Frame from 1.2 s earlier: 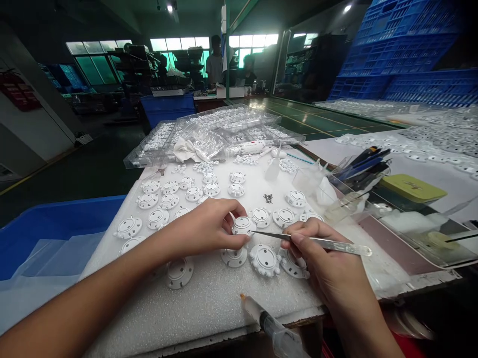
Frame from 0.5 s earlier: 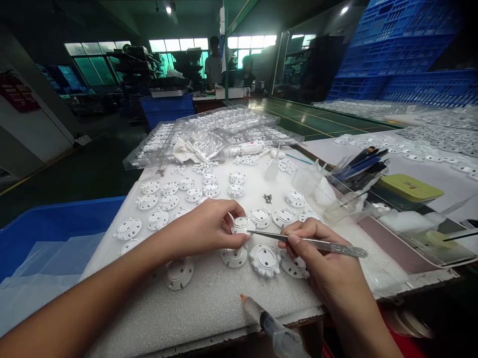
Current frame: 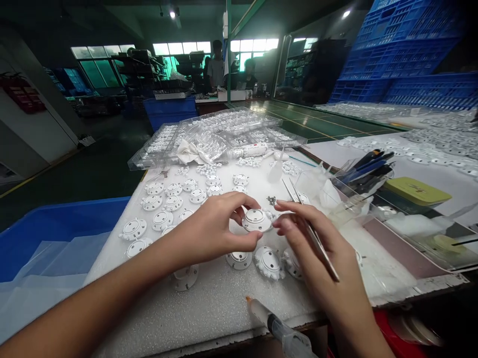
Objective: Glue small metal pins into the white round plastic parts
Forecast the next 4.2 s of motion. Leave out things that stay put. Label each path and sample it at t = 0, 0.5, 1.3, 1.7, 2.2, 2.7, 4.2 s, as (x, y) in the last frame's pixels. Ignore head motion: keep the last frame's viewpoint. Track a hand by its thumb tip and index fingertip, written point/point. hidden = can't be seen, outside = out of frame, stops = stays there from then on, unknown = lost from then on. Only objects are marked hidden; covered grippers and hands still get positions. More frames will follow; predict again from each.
white round plastic part: (256, 220) (259, 222) (259, 223) (260, 223) (259, 224) (241, 209) (242, 230)
metal tweezers: (311, 230) (296, 224) (297, 226) (298, 226) (298, 228) (337, 235) (306, 245)
glue syringe with orange tip: (284, 334) (284, 334) (284, 334) (284, 334) (284, 334) (284, 334) (296, 341)
left hand: (262, 236)/(260, 212) (263, 240)/(267, 217) (262, 240)/(266, 217) (263, 240)/(266, 217) (265, 241)/(265, 219) (247, 220)/(245, 201) (216, 250)/(216, 224)
right hand: (286, 224)/(279, 206) (270, 225)/(275, 207) (269, 228)/(273, 212) (270, 226)/(273, 210) (271, 227)/(272, 214) (325, 216)/(316, 208) outside/(317, 333)

